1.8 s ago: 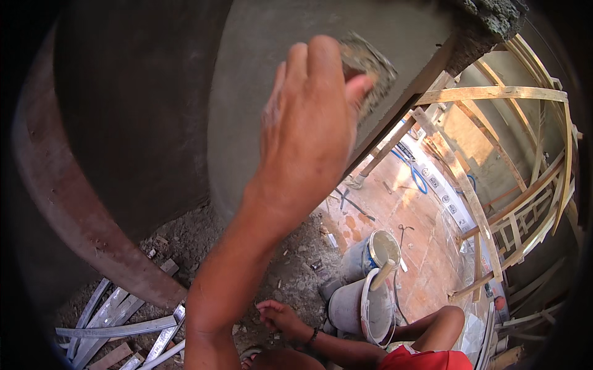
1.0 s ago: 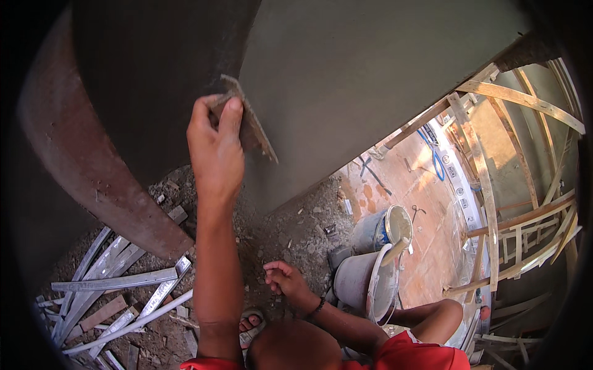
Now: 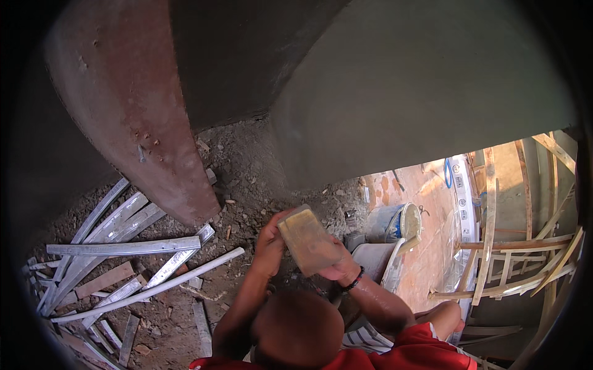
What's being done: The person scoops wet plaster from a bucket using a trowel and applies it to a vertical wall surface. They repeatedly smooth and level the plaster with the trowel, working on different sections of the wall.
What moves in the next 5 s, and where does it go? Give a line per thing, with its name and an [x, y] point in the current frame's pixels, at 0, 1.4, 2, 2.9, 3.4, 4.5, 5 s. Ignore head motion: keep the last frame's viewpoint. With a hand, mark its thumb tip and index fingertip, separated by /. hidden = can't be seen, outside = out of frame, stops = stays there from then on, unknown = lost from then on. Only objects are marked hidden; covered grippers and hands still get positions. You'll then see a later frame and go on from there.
small wooden plastering trowel: [308, 240] [420, 265] [412, 263] [412, 271] [398, 271] [405, 271] [417, 265]
left hand: [291, 227]/[295, 215] [411, 330]/[411, 306] [429, 310]/[425, 287] [415, 305]/[417, 302] [397, 304]/[388, 300] [383, 322]/[380, 313] [386, 320]/[383, 309]
right hand: [319, 245]/[301, 228] [426, 266]/[423, 257] [417, 262]/[415, 254] [417, 271]/[416, 263] [403, 272]/[401, 265] [414, 271]/[412, 265] [424, 266]/[421, 257]

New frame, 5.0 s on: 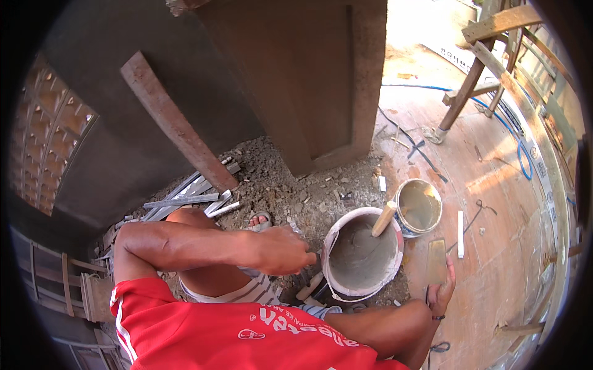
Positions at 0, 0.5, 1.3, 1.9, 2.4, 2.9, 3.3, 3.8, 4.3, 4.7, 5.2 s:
small wooden plastering trowel: [436, 263] [431, 211] [442, 243] [348, 267] [345, 269] [382, 254] [319, 146] [239, 37] [272, 43] [250, 56] [253, 54]
left hand: [296, 273]/[299, 260] [275, 274]/[289, 259] [263, 272]/[284, 251] [273, 276]/[297, 255] [267, 277]/[292, 253] [270, 279]/[289, 262] [289, 287]/[293, 282] [277, 266]/[283, 262] [287, 250]/[294, 243] [285, 248]/[292, 241] [281, 255]/[291, 250]
right hand: [445, 265]/[444, 253] [438, 213]/[437, 207] [448, 239]/[445, 231] [354, 261]/[351, 259] [352, 262]/[347, 261] [388, 252]/[382, 235] [327, 154]/[324, 123] [269, 41]/[235, 27] [287, 54]/[266, 32] [258, 67]/[250, 41] [254, 65]/[260, 41]

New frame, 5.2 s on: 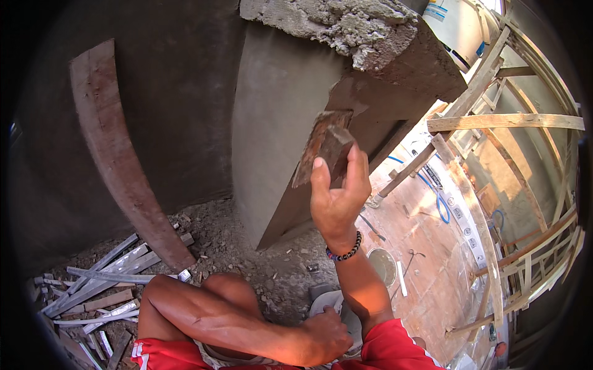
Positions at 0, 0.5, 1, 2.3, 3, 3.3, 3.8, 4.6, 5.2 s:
small wooden plastering trowel: [324, 148] [340, 113] [343, 160] [309, 176] [307, 237] [249, 171] [279, 99] [328, 90] [256, 133]
left hand: [330, 347]/[333, 341] [330, 346]/[326, 340] [329, 359]/[324, 353] [273, 288]/[278, 260] [270, 241]/[289, 200] [243, 172]/[242, 147] [281, 78]/[270, 73] [305, 95]/[291, 85] [267, 114]/[256, 110]
right hand: [322, 163]/[344, 138] [332, 127]/[362, 105] [337, 171]/[358, 150] [301, 187]/[320, 161] [331, 247]/[307, 230] [289, 227]/[273, 223] [297, 239]/[286, 237] [296, 247]/[288, 244] [297, 255]/[291, 250]

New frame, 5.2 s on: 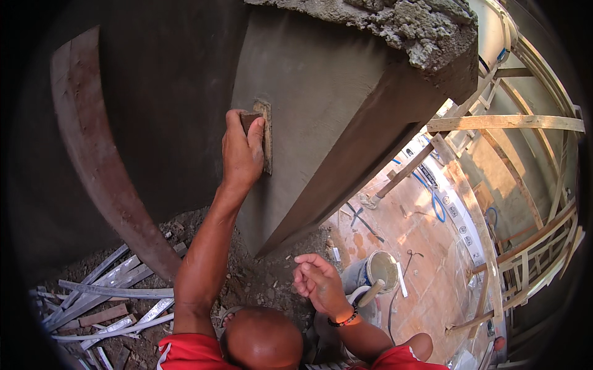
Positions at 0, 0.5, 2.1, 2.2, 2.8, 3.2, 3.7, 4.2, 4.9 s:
small wooden plastering trowel: [260, 135] [280, 161] [343, 166] [331, 180] [318, 202] [350, 146] [354, 151] [349, 267] [257, 167]
left hand: [274, 113]/[259, 108] [278, 151]/[262, 138] [250, 213]/[241, 189] [248, 213]/[239, 189] [240, 215]/[232, 193] [244, 223]/[236, 200] [242, 227]/[235, 205] [294, 258]/[301, 234] [256, 168]/[242, 145]
right hand: [304, 266]/[297, 261] [300, 271]/[294, 266] [333, 174]/[368, 149] [327, 185]/[361, 159] [311, 207]/[338, 183] [338, 173]/[367, 149] [343, 176]/[367, 154] [355, 262]/[342, 237] [300, 258]/[287, 257]

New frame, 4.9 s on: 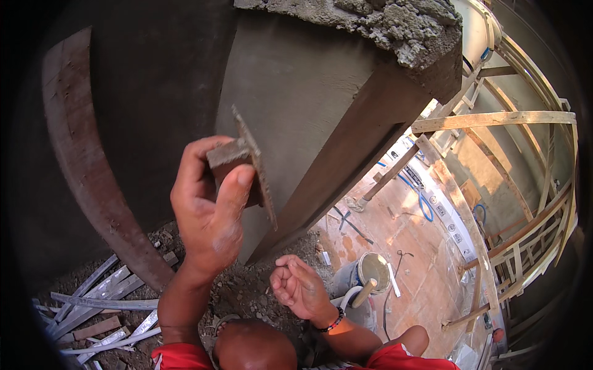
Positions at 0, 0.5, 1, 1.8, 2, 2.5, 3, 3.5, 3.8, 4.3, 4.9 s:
small wooden plastering trowel: [248, 168] [270, 110] [284, 96] [341, 105] [257, 115] [249, 113] [346, 263] [381, 167] [366, 123] [372, 123] [375, 119]
left hand: [248, 169]/[232, 147] [288, 84]/[275, 81] [295, 65]/[284, 65] [316, 97]/[301, 88] [266, 91]/[257, 95] [251, 90]/[239, 89] [339, 270]/[341, 237] [244, 199]/[234, 171] [237, 205]/[228, 179] [229, 211]/[223, 188] [223, 213]/[220, 193]
right hand: [292, 262]/[279, 262] [289, 264]/[280, 262] [288, 265]/[280, 265] [287, 272]/[281, 270] [286, 273]/[281, 271] [294, 270]/[289, 267] [334, 247]/[314, 231] [372, 184]/[407, 157] [356, 135]/[392, 118] [366, 136]/[391, 117] [370, 127]/[391, 108]

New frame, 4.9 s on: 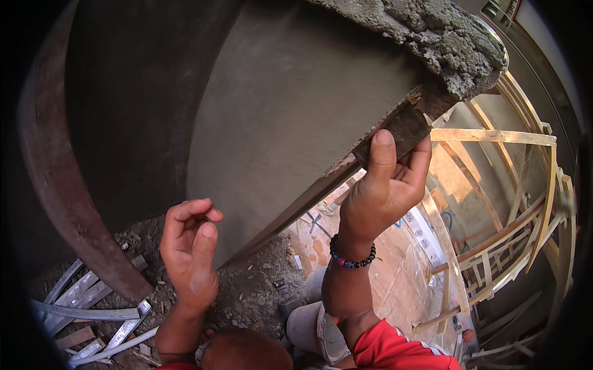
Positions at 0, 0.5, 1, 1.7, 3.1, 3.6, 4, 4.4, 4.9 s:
small wooden plastering trowel: [384, 132] [384, 161] [381, 226] [253, 169] [348, 211] [291, 235] [288, 215] [357, 165] [361, 200]
left hand: [210, 225]/[205, 201] [214, 228]/[209, 204] [195, 230]/[190, 206] [182, 235]/[180, 210] [194, 242]/[190, 220] [204, 247]/[199, 226] [206, 252]/[197, 231] [223, 257]/[214, 236] [216, 248]/[211, 231]
right hand: [380, 141]/[399, 123] [371, 169]/[398, 146] [364, 235]/[394, 210] [284, 193]/[275, 163] [346, 205]/[376, 180] [291, 231]/[307, 211] [278, 219]/[297, 198] [347, 185]/[370, 161] [337, 215]/[372, 191]

